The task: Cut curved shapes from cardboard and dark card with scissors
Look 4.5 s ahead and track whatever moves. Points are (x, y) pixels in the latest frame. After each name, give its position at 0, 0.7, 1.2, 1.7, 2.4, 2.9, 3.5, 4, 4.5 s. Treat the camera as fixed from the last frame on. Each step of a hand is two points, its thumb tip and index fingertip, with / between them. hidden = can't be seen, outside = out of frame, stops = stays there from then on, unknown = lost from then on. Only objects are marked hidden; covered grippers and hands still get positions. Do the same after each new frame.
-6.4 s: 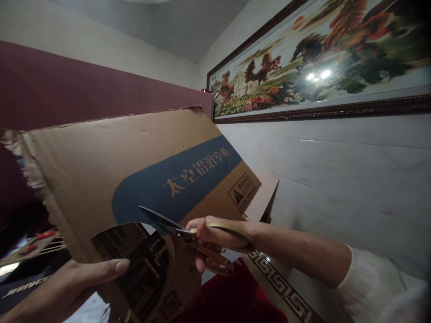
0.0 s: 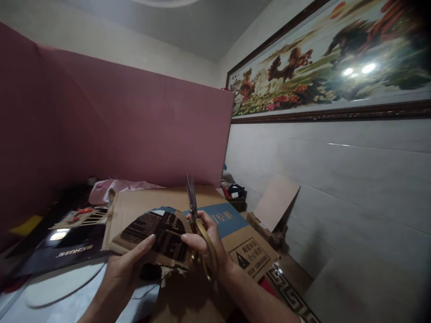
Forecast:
gold-handled scissors: (196, 221) (199, 226) (211, 225) (219, 222) (187, 208) (159, 218) (164, 219) (163, 218) hidden
curved dark printed card: (155, 237) (154, 240) (141, 234) (91, 253) (12, 283) stops
curved cardboard piece with blue patch: (154, 237) (157, 242) (176, 238) (181, 230) (155, 213) (133, 222) stops
left hand: (157, 235)/(154, 223) (156, 240)/(149, 221) (142, 238)/(136, 234) unknown
right hand: (183, 239)/(190, 220) (185, 242)/(190, 226) (196, 234)/(201, 222) (205, 227)/(210, 219) (170, 217)/(177, 208) (142, 221)/(146, 223) (147, 214)/(147, 218) (147, 214)/(148, 217) unknown

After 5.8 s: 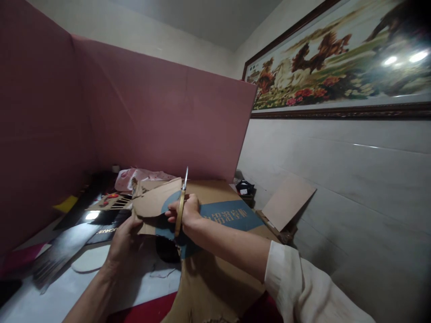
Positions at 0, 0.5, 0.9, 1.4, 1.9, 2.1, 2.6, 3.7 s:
gold-handled scissors: (182, 197) (180, 208) (175, 186) (182, 200) (176, 201) (175, 200) (163, 182) (195, 175)
curved cardboard piece with blue patch: (156, 199) (157, 204) (158, 203) (168, 210) (160, 207) (159, 207) (157, 211) (168, 212)
left hand: (141, 212)/(146, 212) (149, 214)/(149, 213) (148, 215)/(148, 214) (140, 211)/(145, 213) (140, 212)/(143, 211) (140, 211)/(145, 211) (148, 216)/(148, 214) unknown
right hand: (170, 205)/(175, 200) (165, 205)/(165, 207) (174, 195)/(173, 183) (177, 203)/(184, 205) (165, 213)/(177, 212) (166, 212)/(176, 211) (166, 194)/(163, 181) (188, 190)/(190, 177)

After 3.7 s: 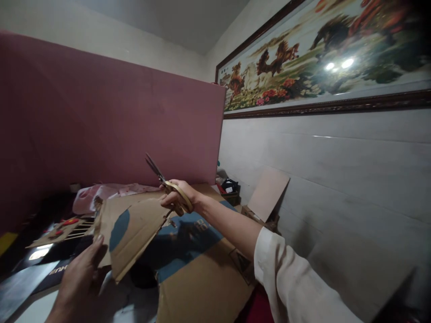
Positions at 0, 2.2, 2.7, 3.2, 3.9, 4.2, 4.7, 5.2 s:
gold-handled scissors: (168, 185) (172, 245) (172, 245) (183, 226) (189, 221) (192, 221) (190, 221) (189, 224)
curved dark printed card: (20, 289) (20, 289) (20, 289) (20, 289) hidden hidden hidden (151, 234)
curved cardboard piece with blue patch: (137, 233) hidden (88, 225) (131, 229) (159, 228) (162, 225) (161, 224) (165, 225)
right hand: (159, 204)/(162, 188) (161, 274)/(169, 251) (162, 276)/(168, 252) (170, 248)/(177, 226) (175, 241)/(182, 223) (178, 238)/(185, 221) (178, 237)/(186, 220) (175, 244)/(181, 223)

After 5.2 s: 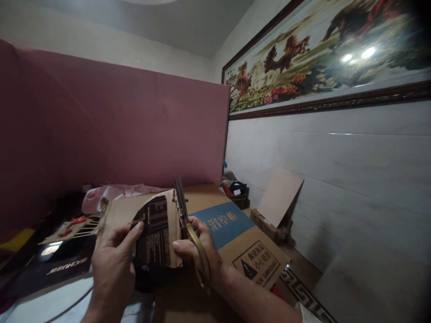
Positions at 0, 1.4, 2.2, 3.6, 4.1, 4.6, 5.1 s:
gold-handled scissors: (188, 226) (186, 227) (183, 229) (185, 228) (182, 229) (184, 228) (174, 246)
curved dark printed card: (154, 235) (153, 236) (152, 237) (152, 240) (150, 245) (147, 244) (129, 268)
curved cardboard piece with blue patch: (164, 226) (156, 234) (154, 233) (155, 235) (152, 239) (150, 239) (136, 261)
right hand: (172, 246)/(181, 225) (169, 251)/(180, 226) (167, 254)/(179, 230) (169, 257)/(177, 228) (167, 263)/(175, 231) (169, 261)/(177, 231) (159, 285)/(167, 250)

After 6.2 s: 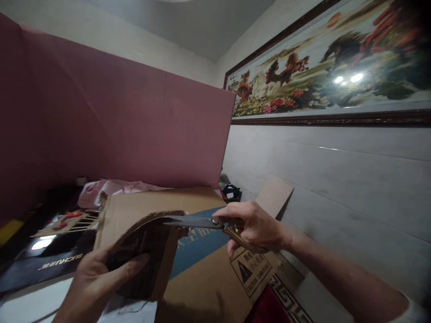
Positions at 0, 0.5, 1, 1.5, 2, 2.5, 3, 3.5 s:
gold-handled scissors: (219, 223) (226, 221) (226, 220) (226, 229) (228, 226) (228, 233) (227, 240) (226, 243)
curved dark printed card: (141, 260) (142, 268) (143, 276) (142, 282) stops
curved cardboard piece with blue patch: (145, 256) (146, 264) (146, 272) (146, 276) stops
left hand: (151, 252)/(144, 233) (155, 257)/(152, 241) (153, 267)/(151, 240) (155, 273)/(152, 247) (154, 273)/(152, 247) (155, 273)/(154, 246) (156, 273)/(151, 250) (155, 274)/(149, 251)
right hand: (223, 259)/(213, 222) (233, 240)/(224, 216) (235, 238)/(225, 215) (235, 261)/(222, 227) (238, 247)/(227, 218) (236, 267)/(224, 229) (240, 290)/(223, 242) (238, 293)/(224, 252)

